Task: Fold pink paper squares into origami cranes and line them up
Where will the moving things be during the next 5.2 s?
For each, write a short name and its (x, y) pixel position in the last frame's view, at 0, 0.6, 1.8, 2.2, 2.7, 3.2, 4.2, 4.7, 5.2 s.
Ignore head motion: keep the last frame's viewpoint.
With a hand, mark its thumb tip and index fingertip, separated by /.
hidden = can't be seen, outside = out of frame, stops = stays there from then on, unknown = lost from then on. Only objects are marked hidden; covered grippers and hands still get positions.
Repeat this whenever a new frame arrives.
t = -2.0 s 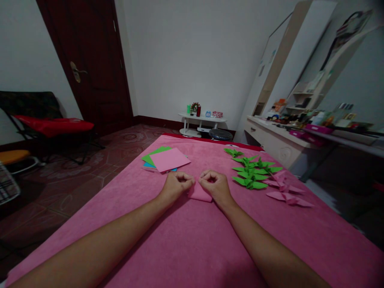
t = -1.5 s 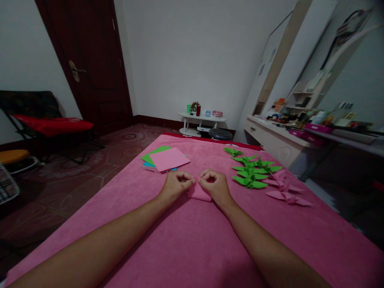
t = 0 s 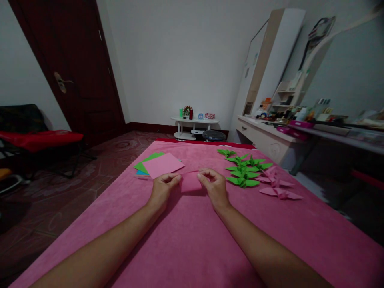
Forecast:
folded pink paper: (191, 182) (191, 183) (196, 190) (201, 197) (198, 195) (196, 196) (198, 197) (200, 198) (204, 195)
left hand: (183, 177)/(182, 179) (183, 178)/(183, 180) (188, 185)/(185, 189) (193, 196)/(196, 190) (185, 192)/(191, 191) (187, 191)/(192, 189) (195, 197)/(199, 196) (198, 202)/(201, 195) (208, 200)/(199, 194)
right hand: (200, 175)/(200, 177) (201, 175)/(201, 178) (201, 177)/(208, 171) (203, 185)/(206, 176) (202, 186)/(202, 180) (204, 186)/(200, 183) (202, 189)/(200, 186) stops

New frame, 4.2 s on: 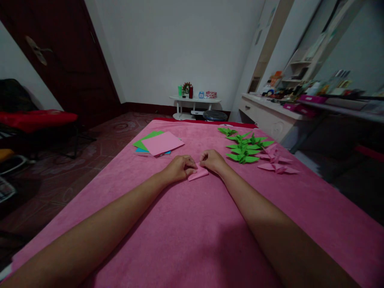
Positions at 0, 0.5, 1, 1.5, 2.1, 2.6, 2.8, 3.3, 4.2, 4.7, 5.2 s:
folded pink paper: (198, 172) (200, 172) (204, 170) (200, 172) (195, 172) (196, 173) (196, 174) (194, 170) (188, 158) (187, 180) (185, 180)
left hand: (196, 172)/(200, 171) (198, 176)/(201, 170) (208, 174)/(199, 169) (203, 181)/(201, 169) (191, 164)/(190, 159) (192, 169)/(191, 163) (192, 171)/(189, 167) (189, 163)/(186, 163) (185, 155)/(185, 151) (193, 167)/(189, 169) (190, 165)/(185, 169)
right hand: (202, 165)/(201, 162) (201, 165)/(201, 163) (202, 166)/(201, 163) (199, 166)/(201, 164) (201, 166)/(199, 162) (201, 166)/(200, 164) (201, 166)/(199, 163) (195, 161)/(200, 162) (195, 154)/(198, 162) (193, 171)/(200, 172) (193, 166)/(199, 172)

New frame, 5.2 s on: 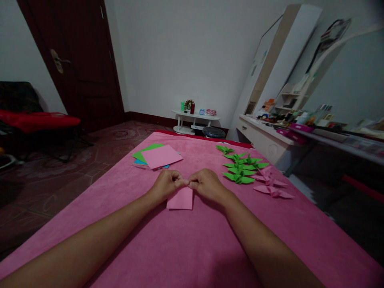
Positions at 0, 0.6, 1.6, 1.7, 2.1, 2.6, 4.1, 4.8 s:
folded pink paper: (181, 198) (187, 195) (187, 194) (187, 192) (194, 188) (198, 191) (192, 186) (192, 186)
green origami crane: (225, 150) (225, 150) (225, 150) (225, 150) (225, 150) hidden (194, 165) (198, 170)
left hand: (187, 182)/(181, 186) (187, 180)/(175, 186) (187, 176)/(176, 184) (188, 180)/(179, 185) (195, 175)/(186, 181) (199, 176)/(194, 183) (191, 153)/(193, 159) (188, 152)/(194, 160)
right hand: (190, 184)/(195, 190) (195, 185)/(195, 189) (195, 183)/(198, 186) (194, 182)/(198, 186) (203, 161)/(207, 167) unknown

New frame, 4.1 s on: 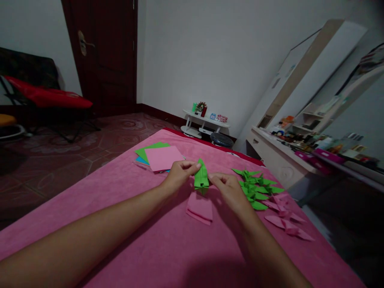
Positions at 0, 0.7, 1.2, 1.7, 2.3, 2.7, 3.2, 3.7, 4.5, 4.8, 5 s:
green origami crane: (202, 178) (206, 185) (214, 179) (214, 174) (212, 180) (206, 170) (209, 171) (207, 170) (207, 174) (210, 178) (211, 175)
left hand: (203, 165)/(203, 172) (199, 162)/(204, 173) (201, 167)/(209, 179) (203, 170)/(211, 188) (206, 180)/(211, 181) (201, 169)/(198, 165) (201, 168)/(196, 162) (198, 170)/(200, 162) (201, 179)/(203, 164) (201, 175)/(202, 168) (200, 172)/(200, 164)
right hand: (209, 175)/(207, 188) (213, 174)/(220, 188) (223, 170)/(225, 182) (224, 168)/(225, 177) (219, 175)/(220, 175) (223, 167)/(216, 170) (222, 172)/(224, 177) (222, 172)/(222, 172) (215, 182)/(212, 179) (222, 177)/(220, 178) (225, 176)/(224, 178)

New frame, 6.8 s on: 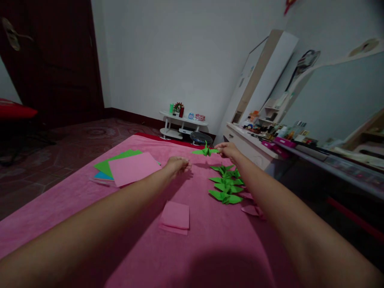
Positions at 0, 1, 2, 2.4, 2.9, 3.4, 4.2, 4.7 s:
green origami crane: (206, 151) (210, 156) (167, 156) (178, 169) (179, 171) (178, 174) (179, 175) (175, 167)
left hand: (192, 161)/(190, 162) (183, 191)/(184, 195) (164, 161)/(164, 165) (173, 172)/(168, 180) (170, 175)/(166, 177) (170, 175)/(175, 172) (175, 177)/(179, 175) (171, 170)/(173, 174)
right hand: (216, 150)/(215, 149) (222, 158)/(218, 155) (163, 190)/(161, 187) (188, 164)/(191, 169) (191, 173)/(191, 173) (188, 176)/(187, 177) (191, 172)/(191, 177) (185, 171)/(184, 175)

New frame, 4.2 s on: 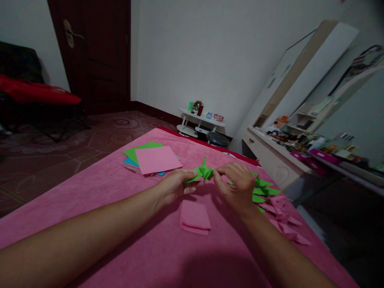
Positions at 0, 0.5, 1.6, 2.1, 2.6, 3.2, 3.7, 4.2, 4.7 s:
green origami crane: (203, 173) (200, 164) (202, 171) (234, 152) (234, 164) stops
left hand: (198, 174)/(202, 173) (196, 166)/(196, 171) (193, 171)/(198, 170) (194, 177)/(196, 174) (192, 178)/(194, 175) (192, 180)/(193, 177) (186, 185)/(186, 182) (189, 218)/(193, 204) (196, 204)/(191, 210)
right hand: (217, 173)/(215, 177) (210, 171)/(208, 174) (218, 175)/(221, 181) (245, 150)/(245, 154) (247, 165)/(249, 163) (230, 176)/(229, 171) (221, 195)/(221, 187) (202, 211)/(203, 198) (205, 200)/(205, 204)

